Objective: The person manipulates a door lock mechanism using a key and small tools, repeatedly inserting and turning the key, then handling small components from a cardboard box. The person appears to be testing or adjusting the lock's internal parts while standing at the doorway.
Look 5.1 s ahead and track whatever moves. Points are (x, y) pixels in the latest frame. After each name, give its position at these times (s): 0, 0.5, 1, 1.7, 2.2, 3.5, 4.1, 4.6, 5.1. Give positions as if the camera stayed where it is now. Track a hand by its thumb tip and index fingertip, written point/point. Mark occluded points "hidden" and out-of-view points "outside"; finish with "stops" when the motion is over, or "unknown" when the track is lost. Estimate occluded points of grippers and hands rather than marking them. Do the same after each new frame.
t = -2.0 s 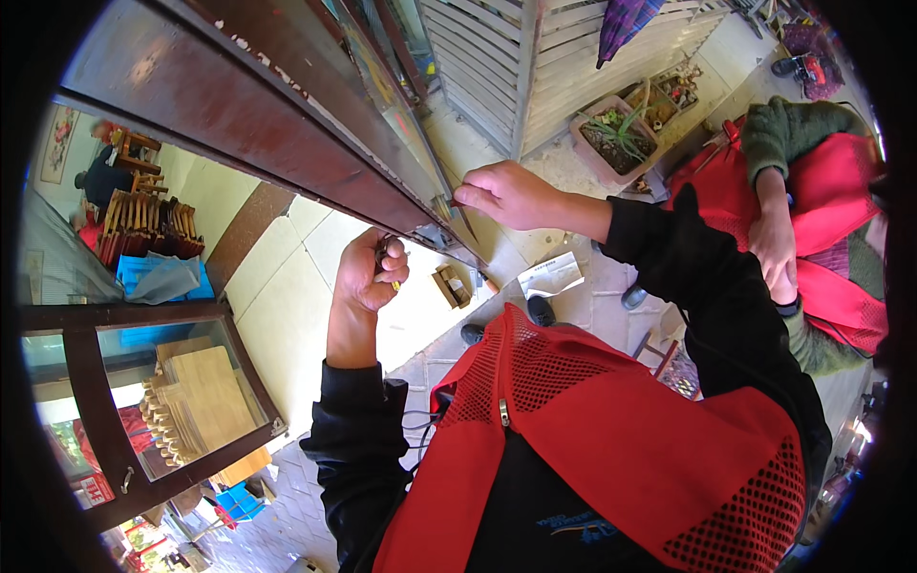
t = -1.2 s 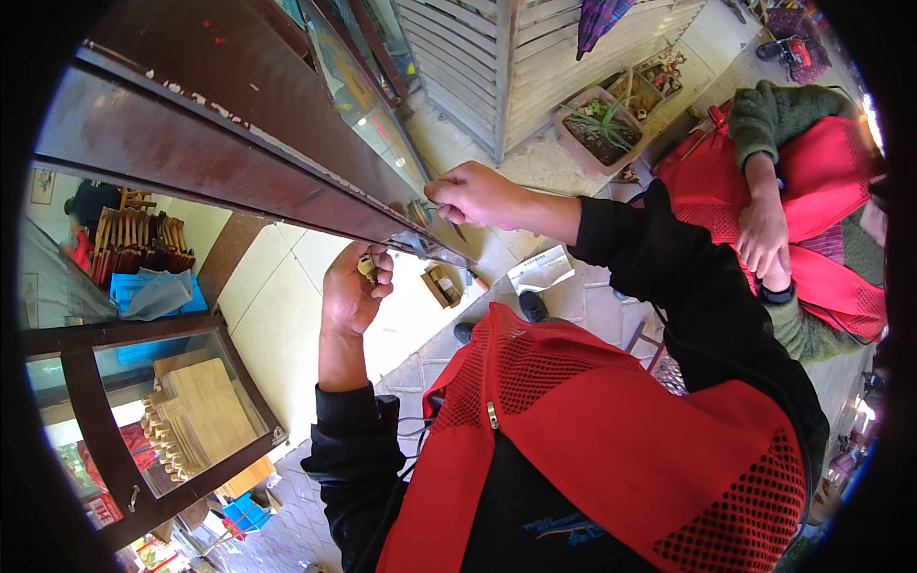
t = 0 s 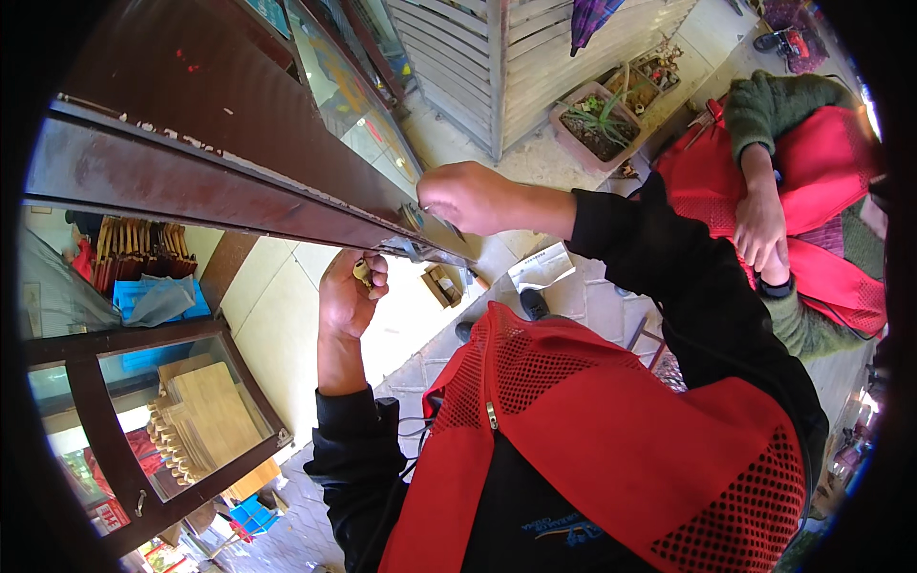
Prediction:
small brass key: (420, 208) (423, 210) (423, 211) (425, 201) (423, 185) (421, 203) (425, 198) stops
bunch of keys on a ring: (364, 272) (363, 273) (364, 276) (360, 250) (358, 233) (351, 253) stops
left hand: (355, 246)/(368, 253) (354, 247)/(368, 253) (359, 250)/(369, 249) (367, 249)/(370, 234) (366, 230)/(369, 231) (369, 238)/(371, 221) stops

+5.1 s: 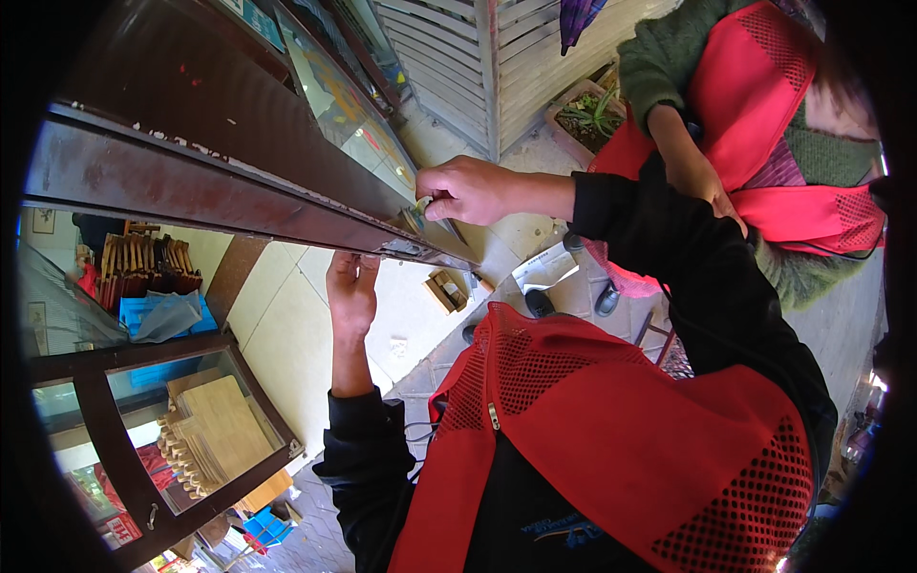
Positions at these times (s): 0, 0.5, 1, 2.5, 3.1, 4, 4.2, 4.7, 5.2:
left hand: (372, 249)/(373, 233) (373, 250)/(373, 233) (372, 250)/(373, 236) (373, 250)/(373, 233) (373, 253)/(372, 235) (352, 247)/(369, 238) (353, 248)/(375, 248) (360, 252)/(370, 257) (377, 256)/(373, 246)

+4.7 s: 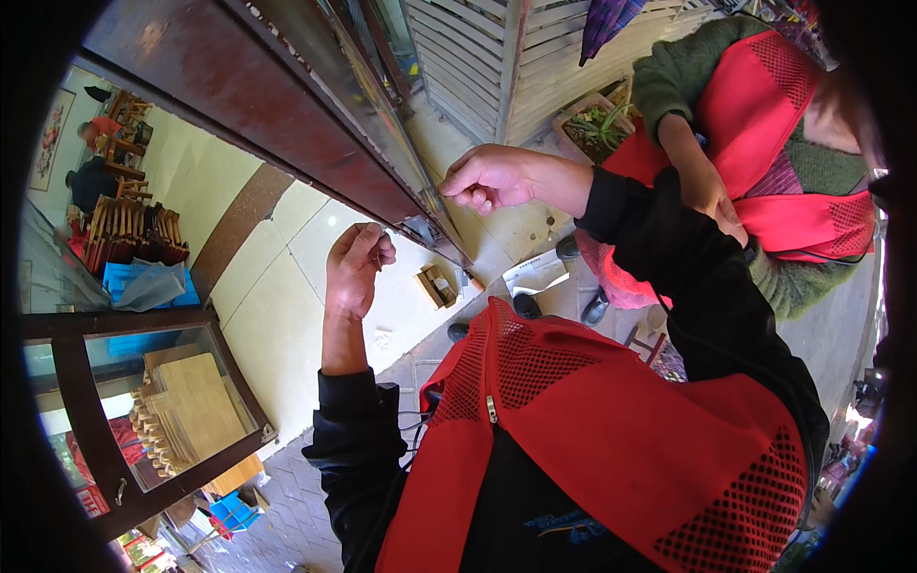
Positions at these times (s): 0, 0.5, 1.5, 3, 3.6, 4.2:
right hand: (439, 194)/(461, 189) (441, 196)/(450, 195) (441, 195)/(449, 199) (439, 198)/(445, 191) stops

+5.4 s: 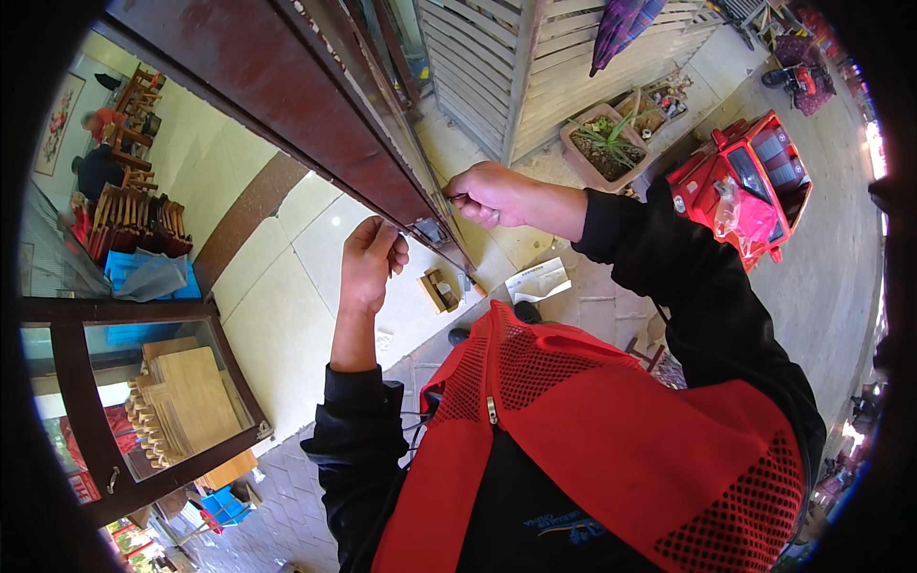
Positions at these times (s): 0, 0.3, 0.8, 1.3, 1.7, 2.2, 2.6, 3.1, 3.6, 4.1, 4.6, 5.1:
bunch of keys on a ring: (396, 246) (393, 255) (394, 256) (396, 246) (391, 245) (395, 228) (395, 238) (395, 250) stops
right hand: (445, 194)/(462, 202) (447, 186)/(452, 200) (451, 185)/(456, 204) (450, 188)/(467, 205) (450, 190)/(467, 203) (453, 187)/(474, 200) (452, 186)/(474, 201) (451, 184)/(472, 200) (462, 209)/(464, 192) (458, 206)/(467, 205) (463, 201)/(463, 206) (470, 203)/(468, 197)

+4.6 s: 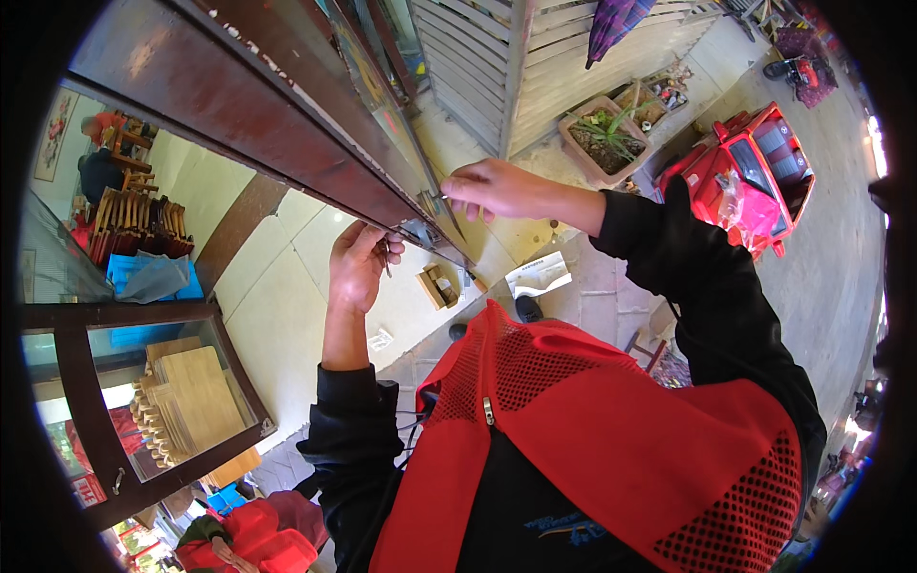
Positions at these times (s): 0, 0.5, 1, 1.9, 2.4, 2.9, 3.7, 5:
bunch of keys on a ring: (385, 251) (385, 252) (385, 252) (382, 254) (374, 252) (376, 231) (371, 241) hidden

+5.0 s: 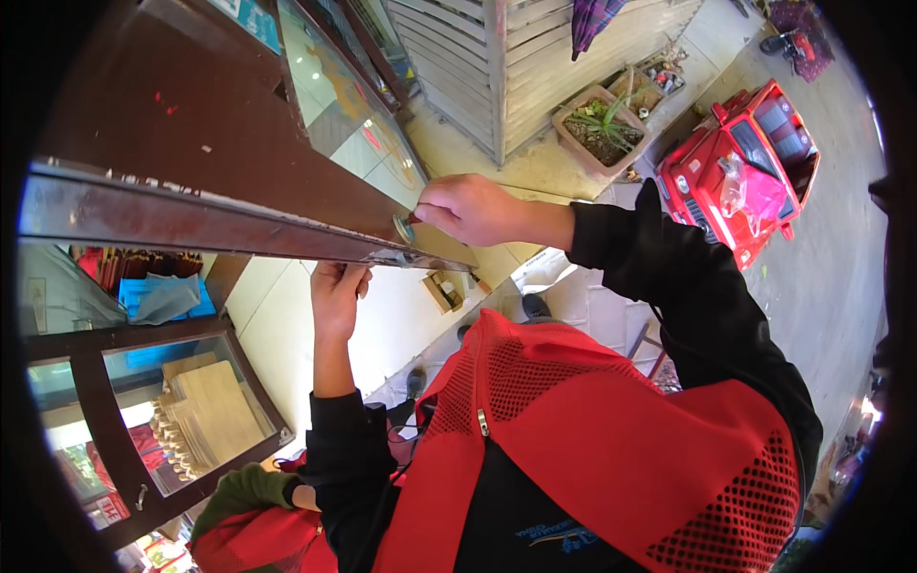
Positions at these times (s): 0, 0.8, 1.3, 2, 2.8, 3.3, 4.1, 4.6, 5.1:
bunch of keys on a ring: hidden (365, 269) (366, 274) (369, 277) (360, 266) (359, 252) (368, 250) stops
left hand: (361, 259)/(361, 255) (354, 258)/(356, 246) (344, 255)/(351, 248) (345, 257)/(351, 246) (345, 242)/(363, 257) (362, 253)/(363, 255) (355, 245)/(367, 254) stops
right hand: (413, 209)/(424, 215) (419, 224)/(421, 223) (428, 223)/(417, 220) (407, 219)/(425, 222) (425, 225)/(421, 204) (435, 221)/(427, 200) (447, 220)/(442, 204) (447, 223)/(441, 206) (455, 225)/(448, 209)

